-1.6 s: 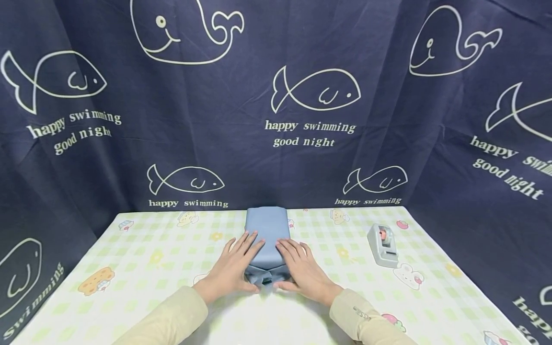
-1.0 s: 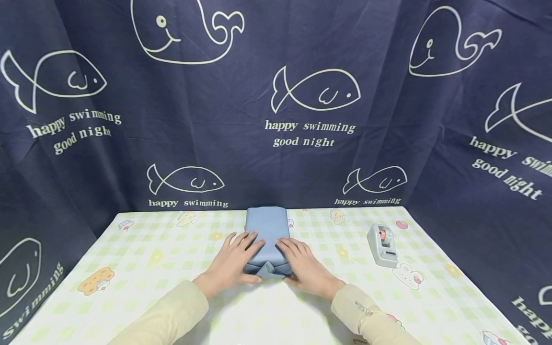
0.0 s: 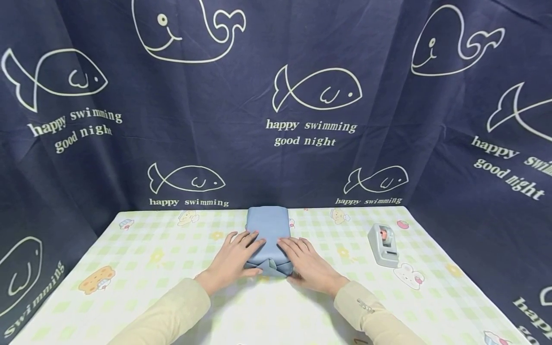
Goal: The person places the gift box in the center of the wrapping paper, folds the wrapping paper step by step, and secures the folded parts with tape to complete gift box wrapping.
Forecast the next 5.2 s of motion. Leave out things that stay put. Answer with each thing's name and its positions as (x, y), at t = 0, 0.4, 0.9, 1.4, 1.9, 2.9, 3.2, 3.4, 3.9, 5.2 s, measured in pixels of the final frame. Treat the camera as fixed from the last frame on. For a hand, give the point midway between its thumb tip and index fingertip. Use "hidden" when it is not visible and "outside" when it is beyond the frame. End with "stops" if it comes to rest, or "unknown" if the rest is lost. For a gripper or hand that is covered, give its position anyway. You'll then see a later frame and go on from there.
left hand: (269, 256) (269, 256) (268, 256) (265, 261) (264, 259) (267, 267) (269, 269) stops

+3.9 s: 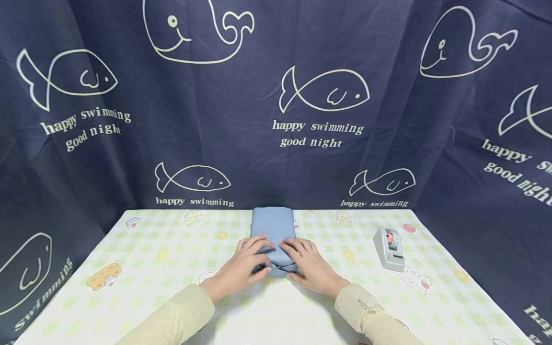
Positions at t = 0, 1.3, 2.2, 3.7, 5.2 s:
right hand: (287, 260) (287, 260) (288, 260) (288, 260) (304, 274)

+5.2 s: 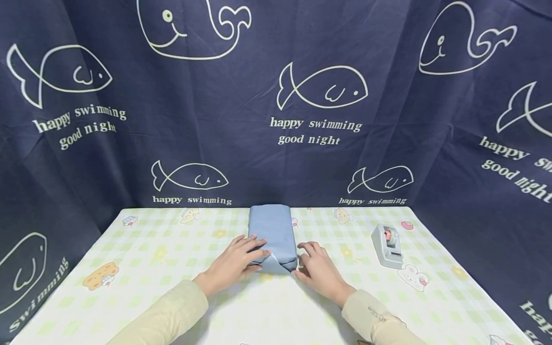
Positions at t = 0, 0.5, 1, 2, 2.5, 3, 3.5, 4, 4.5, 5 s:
right hand: (302, 272) (303, 275) (306, 268) (400, 244) (406, 247) (407, 248) (408, 248) (406, 245) (411, 248) (410, 249)

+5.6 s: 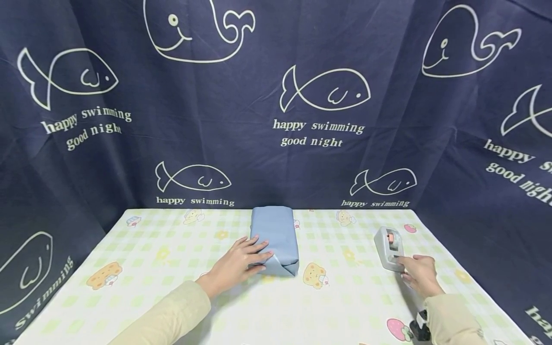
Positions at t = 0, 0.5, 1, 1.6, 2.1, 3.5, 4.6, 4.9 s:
piece of clear tape: hidden hidden (396, 256) (363, 239) (325, 246) (279, 256) (274, 255) (274, 256)
right hand: (414, 261) (413, 262) (413, 258) (370, 239) (331, 245) (286, 258) (279, 257) (278, 257)

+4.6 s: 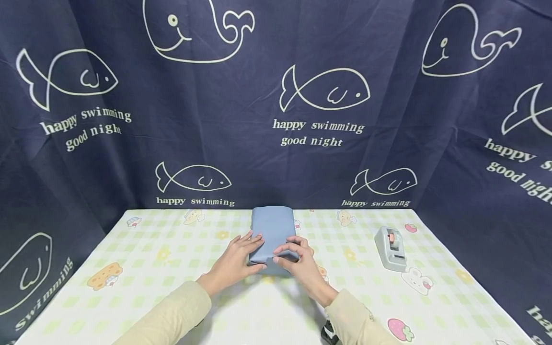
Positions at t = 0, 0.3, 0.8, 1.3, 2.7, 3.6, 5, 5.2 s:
left hand: (270, 254) (270, 254) (269, 255) (269, 255) (271, 246) (265, 234) (264, 224) (264, 223)
right hand: (279, 257) (278, 257) (278, 254) (278, 253) (295, 233) (295, 230) (303, 228) (303, 225)

